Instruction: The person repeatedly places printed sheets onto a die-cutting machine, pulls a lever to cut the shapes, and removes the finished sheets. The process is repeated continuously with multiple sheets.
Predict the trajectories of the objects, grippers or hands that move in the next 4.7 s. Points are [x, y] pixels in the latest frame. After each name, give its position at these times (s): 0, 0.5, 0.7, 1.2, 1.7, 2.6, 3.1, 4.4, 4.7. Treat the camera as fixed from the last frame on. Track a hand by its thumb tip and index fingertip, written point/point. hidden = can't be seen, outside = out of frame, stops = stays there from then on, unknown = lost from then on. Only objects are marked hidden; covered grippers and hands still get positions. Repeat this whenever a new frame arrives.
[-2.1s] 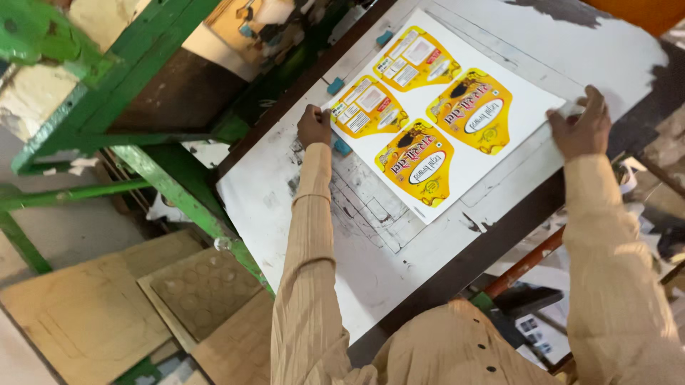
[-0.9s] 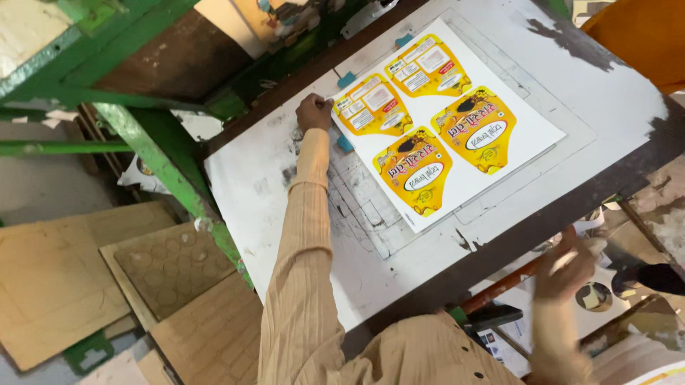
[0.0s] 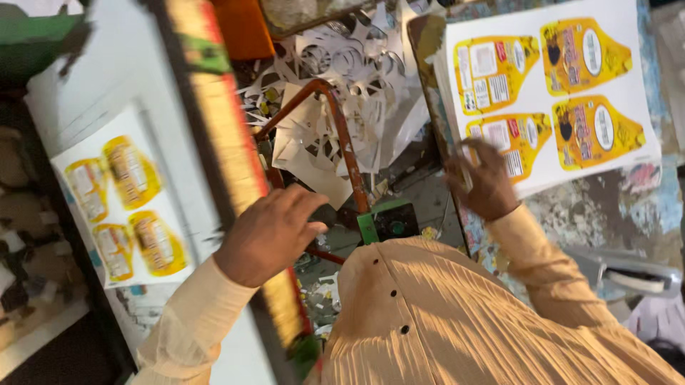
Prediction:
white sheet with yellow labels: [548, 96] [541, 97] [544, 98] [524, 119] [463, 108] [65, 249] [55, 250] [90, 209] [25, 230]
left hand: [324, 227]/[322, 198] [400, 216]/[401, 202] [418, 205]/[420, 198] [446, 185]/[452, 188] [369, 141]/[374, 118] [99, 270]/[101, 265] [83, 269]/[84, 273] [73, 269]/[75, 273] [82, 236]/[50, 240]
right hand: [444, 181]/[451, 163] [475, 180]/[486, 178] [485, 175]/[494, 175] [461, 207]/[463, 191] [486, 165]/[506, 138] [156, 198]/[129, 181] [166, 179]/[146, 153] [369, 220]/[358, 208] [371, 229]/[355, 207]

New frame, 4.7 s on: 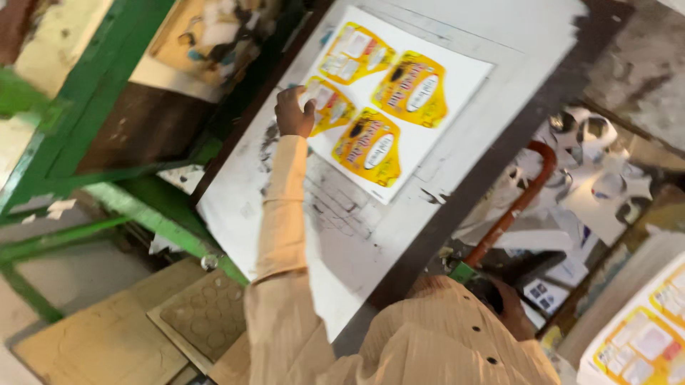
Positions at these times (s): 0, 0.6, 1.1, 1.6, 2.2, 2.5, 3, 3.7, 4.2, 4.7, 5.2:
white sheet with yellow labels: [648, 337] [648, 337] outside outside [674, 241] [497, 138] [380, 81] [358, 74] [371, 80] [358, 87] [358, 87]
left hand: [315, 99]/[304, 83] [450, 262]/[462, 246] [516, 302]/[522, 298] [599, 305]/[603, 299] [530, 207]/[551, 179] [363, 149]/[368, 134] [289, 105]/[290, 103] [285, 104]/[279, 100] [274, 98]/[266, 93] [306, 80]/[290, 62] [470, 219]/[492, 198]
right hand: [478, 299]/[486, 273] [578, 353]/[607, 358] [635, 363]/[640, 369] [588, 344]/[601, 335] [665, 312]/[682, 287] [567, 217]/[599, 192] [442, 124]/[456, 85] [406, 100]/[418, 67] [489, 203]/[494, 180] [467, 272]/[472, 247] [582, 317]/[613, 307]

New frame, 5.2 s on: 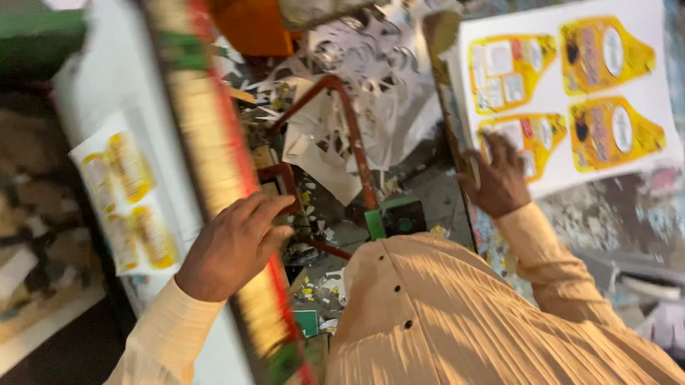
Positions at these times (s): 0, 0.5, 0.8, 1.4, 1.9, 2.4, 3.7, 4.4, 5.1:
white sheet with yellow labels: [565, 102] [594, 100] [587, 100] [559, 130] [405, 152] [184, 198] [174, 178] [140, 184] [140, 184]
left hand: [288, 233]/[288, 201] [386, 219]/[389, 202] [430, 202]/[433, 192] [465, 170]/[467, 151] [302, 195]/[299, 152] [158, 267]/[156, 253] [115, 253]/[107, 261] outside/[173, 8] [343, 181]/[345, 174]
right hand: [461, 182]/[469, 157] [509, 182]/[519, 178] [528, 168]/[525, 162] [507, 221]/[506, 205] [497, 171]/[498, 144] [274, 175]/[255, 158] [385, 231]/[369, 206] [388, 233]/[372, 207] [467, 184]/[486, 160]

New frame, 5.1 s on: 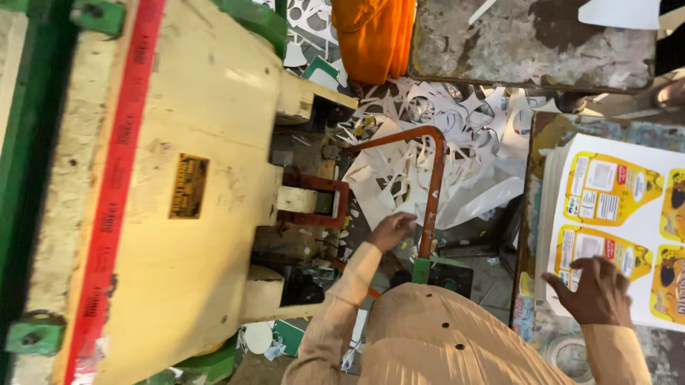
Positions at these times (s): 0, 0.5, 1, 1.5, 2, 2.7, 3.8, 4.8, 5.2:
white sheet with yellow labels: [648, 235] [647, 250] [638, 230] [622, 219] [423, 188] [255, 154] [240, 170] stops
white sheet with yellow labels: hidden hidden [557, 270] [557, 270] [557, 270] [557, 270] [557, 270] [618, 256] [608, 247]
left hand: [413, 226]/[416, 219] [437, 234]/[441, 232] [543, 265]/[542, 256] [564, 208]/[568, 206] [306, 236]/[320, 213] [203, 202]/[201, 205] [267, 159]/[263, 145] [455, 290]/[458, 284] [486, 277]/[501, 277]
right hand: [545, 281]/[575, 266] [554, 293]/[563, 292] [613, 278]/[619, 284] [521, 292]/[524, 288] [479, 238]/[483, 210] [277, 178]/[265, 151] [431, 284]/[422, 252] [532, 290]/[539, 291] [562, 285]/[561, 286]

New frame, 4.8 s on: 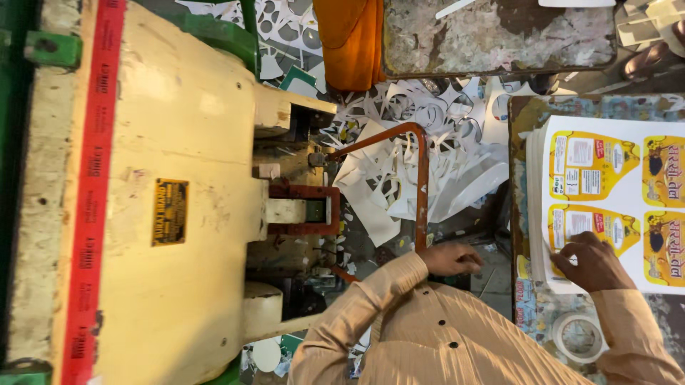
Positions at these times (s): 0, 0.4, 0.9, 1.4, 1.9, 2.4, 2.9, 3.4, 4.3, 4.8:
white sheet with yellow labels: [637, 209] [630, 200] [571, 183] [364, 192] [242, 198] [205, 183] [200, 189] [208, 187] stops
white sheet with yellow labels: hidden [361, 261] [361, 261] [361, 261] [361, 261] [361, 261] [361, 261] [361, 261] [361, 261] [610, 178]
left hand: [478, 271]/[479, 264] [507, 252]/[521, 250] [496, 161]/[502, 152] [284, 216]/[290, 188] [203, 245]/[209, 233] [181, 228]/[180, 226] [175, 233]/[172, 237] [181, 215]/[159, 214] [418, 227]/[416, 209] [469, 265]/[473, 257]
right hand: [553, 257]/[560, 257] [586, 247]/[585, 248] [470, 286]/[468, 274] [466, 208]/[454, 173] [334, 196]/[327, 164] [249, 184]/[240, 164] [261, 182]/[254, 170] [415, 261]/[400, 250] [512, 240]/[527, 231] [555, 243]/[560, 241]

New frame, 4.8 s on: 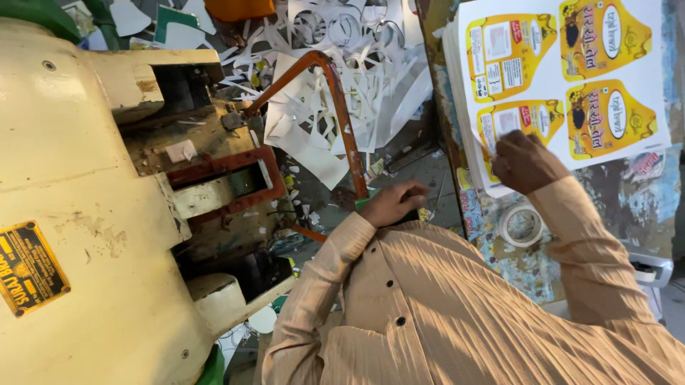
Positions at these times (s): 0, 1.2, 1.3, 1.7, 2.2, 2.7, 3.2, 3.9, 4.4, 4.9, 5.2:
white sheet with yellow labels: [562, 91] [167, 256] [119, 273] [104, 210] [75, 194] [60, 196] [66, 190] [75, 196] [100, 198] stops
left hand: [422, 202]/[424, 192] [158, 212]/[160, 170] [138, 258]/[123, 213] [113, 261]/[113, 247] [91, 237]/[90, 239] [80, 245]/[79, 247] [85, 227]/[78, 229] [84, 249]/[74, 255] [77, 251]/[56, 260] [213, 185]/[197, 159] [320, 204]/[312, 175]
right hand: [497, 161]/[502, 158] [369, 176]/[355, 148] [346, 166]/[331, 129] [223, 170]/[203, 144] [126, 187]/[100, 166] [123, 181]/[98, 157] [121, 186]/[92, 155] [129, 190]/[115, 165] [343, 205]/[327, 191] [379, 221]/[366, 198] [466, 174]/[485, 151]

